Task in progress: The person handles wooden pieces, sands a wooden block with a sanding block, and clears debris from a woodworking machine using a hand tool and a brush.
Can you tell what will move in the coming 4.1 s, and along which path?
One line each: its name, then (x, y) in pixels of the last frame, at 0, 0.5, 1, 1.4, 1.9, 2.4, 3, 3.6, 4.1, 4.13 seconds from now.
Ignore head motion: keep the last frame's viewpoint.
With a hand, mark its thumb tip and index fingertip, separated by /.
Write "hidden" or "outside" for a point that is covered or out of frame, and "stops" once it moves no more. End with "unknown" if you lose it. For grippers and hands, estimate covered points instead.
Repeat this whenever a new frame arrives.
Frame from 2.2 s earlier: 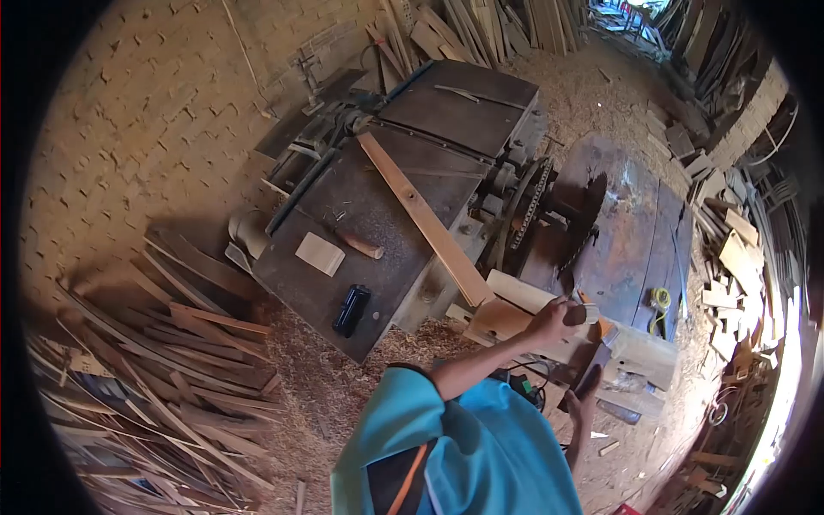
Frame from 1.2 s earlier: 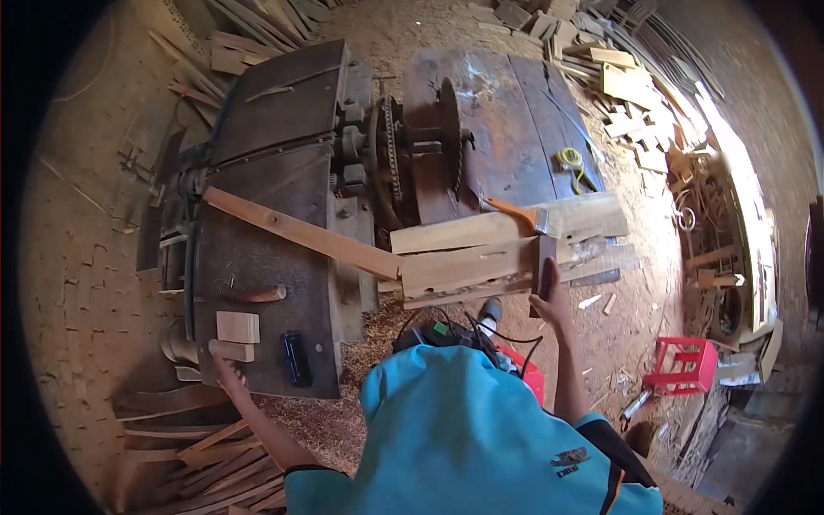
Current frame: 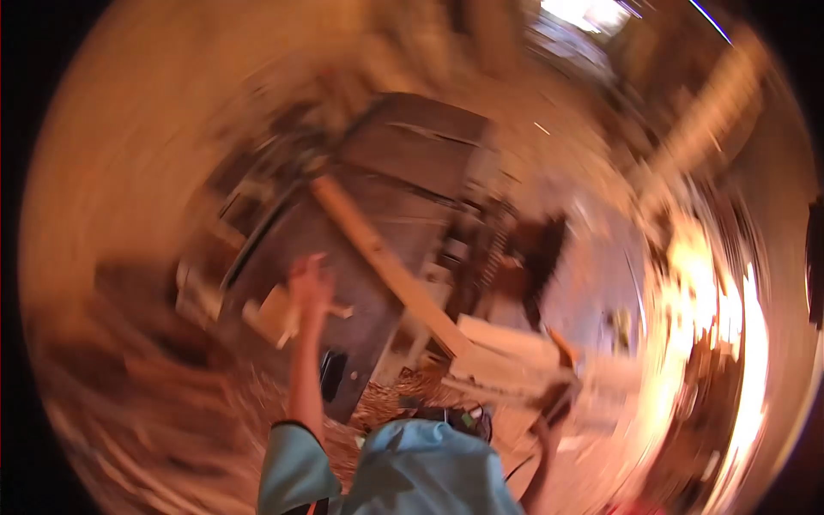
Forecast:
dark reddish sanding block: (558, 406) (454, 335) (348, 330) (354, 307) (367, 307) (377, 302) stops
left hand: (326, 270)/(323, 256) (276, 451)/(262, 445) (470, 495)/(479, 494) (521, 480)/(528, 468) outside/(441, 510) outside/(436, 513) unknown
right hand: (541, 421)/(570, 402) (467, 378)/(471, 326) (362, 359)/(369, 315) (368, 334)/(370, 302) (367, 331)/(371, 297) (372, 317)/(375, 290) outside unknown

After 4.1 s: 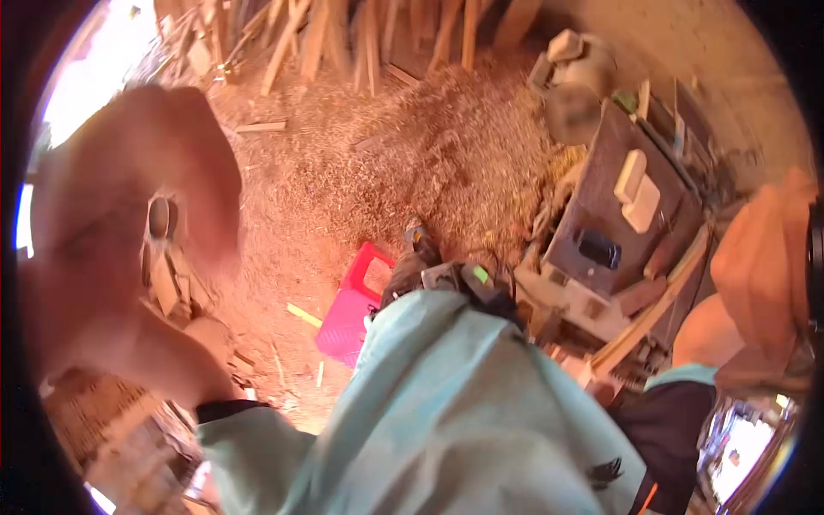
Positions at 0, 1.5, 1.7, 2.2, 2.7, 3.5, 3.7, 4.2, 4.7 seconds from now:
paintbrush with orange handle: hidden (542, 456) (542, 456) (549, 452) (557, 454) (545, 420) (588, 348) (574, 217) (592, 174)
left hand: (230, 279)/(260, 217) (437, 124)/(425, 130) (440, 139)/(429, 143) (426, 213)/(418, 217) (409, 225)/(404, 228) (595, 195)/(592, 185) (593, 194)/(587, 194) (591, 193)/(584, 197) (589, 192)/(581, 193)

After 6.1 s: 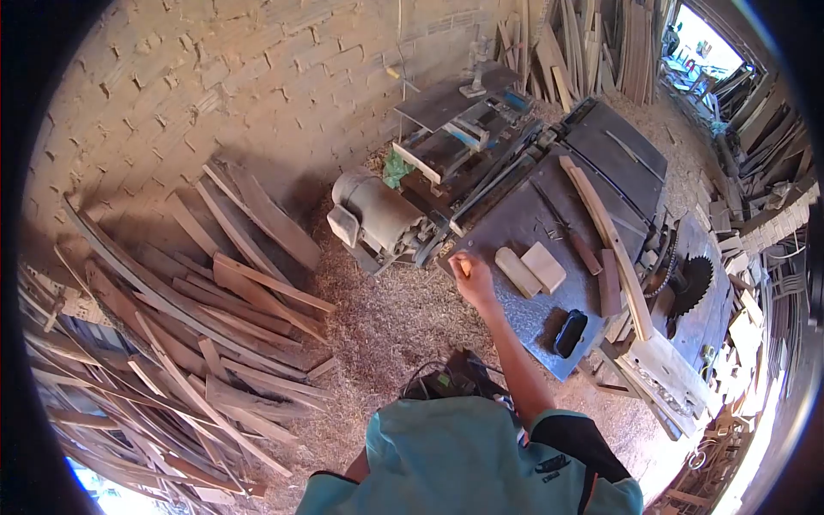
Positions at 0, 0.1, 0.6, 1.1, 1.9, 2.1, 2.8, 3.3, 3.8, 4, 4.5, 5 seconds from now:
paintbrush with orange handle: (462, 265) (471, 258) (478, 219) (500, 189) (486, 182) (492, 179) (526, 164) (529, 163) (532, 151) (525, 153) (530, 145) (526, 144)
left hand: (361, 419)/(367, 425) (371, 412)/(375, 419) (458, 251)/(451, 258) (455, 209)/(451, 212) (475, 208)/(477, 211) (473, 204)/(475, 217) (477, 189)/(470, 208) stops
right hand: (456, 261)/(460, 259) (457, 256)/(459, 252) (473, 221)/(472, 219) (493, 181)/(494, 188) (483, 176)/(484, 184) (485, 174)/(487, 181) (521, 158)/(520, 161) (519, 161)/(521, 160) (527, 155)/(527, 155) (524, 158)/(524, 156) (525, 150)/(527, 150) (529, 144)/(530, 145)

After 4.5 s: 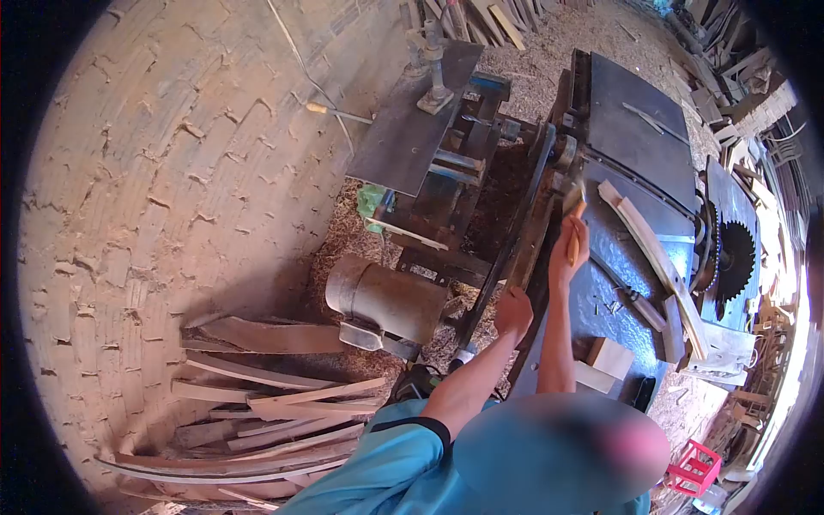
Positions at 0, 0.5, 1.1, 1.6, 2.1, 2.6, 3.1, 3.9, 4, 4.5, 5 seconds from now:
paintbrush with orange handle: (575, 212) (569, 211) (554, 251) (567, 216) (572, 223) (563, 229) (568, 210) (567, 216) (556, 229) (566, 221) (581, 210)
right hand: (571, 223)/(572, 220) (575, 211)/(574, 209) (560, 266)/(555, 265) (567, 217)/(560, 222) (565, 252)/(572, 237) (563, 238)/(560, 233) (565, 222)/(566, 212) (557, 243)/(568, 224) (554, 241)/(561, 228) (558, 241)/(567, 227) (570, 236)/(574, 227)

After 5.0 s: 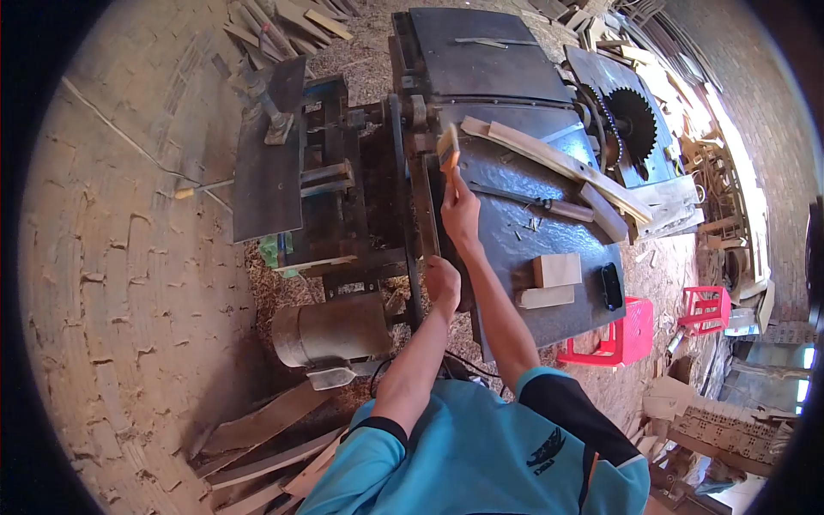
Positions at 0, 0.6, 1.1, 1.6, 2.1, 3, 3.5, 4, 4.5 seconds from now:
paintbrush with orange handle: (449, 157) (443, 169) (438, 168) (435, 173) (470, 152) (456, 185) (439, 149) (527, 229) (538, 239)
right hand: (451, 186)/(451, 176) (442, 199)/(445, 183) (442, 191)/(442, 179) (440, 198)/(440, 181) (468, 190)/(474, 167) (453, 170)/(456, 177) (422, 159)/(437, 163) (547, 198)/(543, 210) (559, 190)/(572, 199)

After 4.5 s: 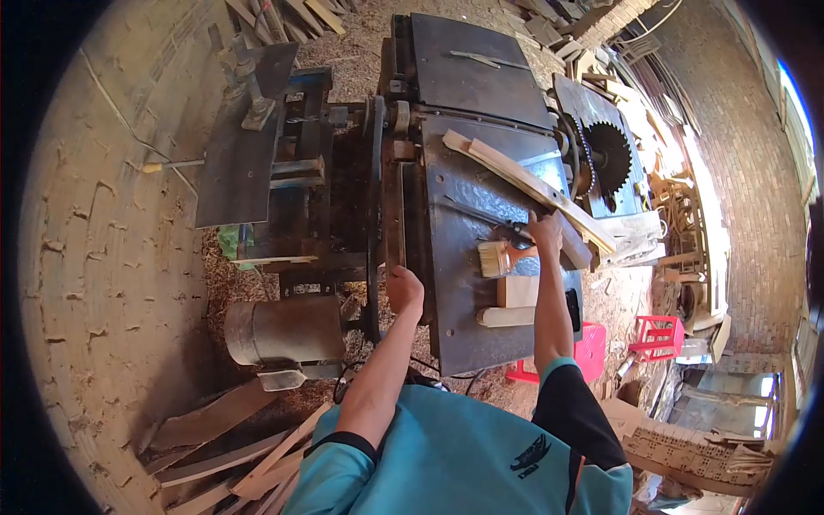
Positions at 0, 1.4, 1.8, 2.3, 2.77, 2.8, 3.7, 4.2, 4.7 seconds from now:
chisel with wooden handle: (523, 232) (438, 137) (460, 182) (540, 201) (546, 266) (545, 266) (537, 255) stops
left hand: (394, 268)/(400, 282) (393, 269)/(404, 283) (394, 268)/(405, 283) (394, 268)/(405, 281) (395, 269)/(402, 281) (395, 269)/(402, 282) (385, 270)/(380, 280) (387, 271)/(385, 287) (394, 266)/(391, 283)
right hand: (531, 214)/(542, 224) (432, 129)/(429, 111) (450, 175)/(458, 168) (559, 186)/(577, 188) (555, 259)/(564, 266) (553, 259)/(562, 266) (550, 158)/(564, 155) (549, 152)/(556, 147) (553, 153)/(558, 151)

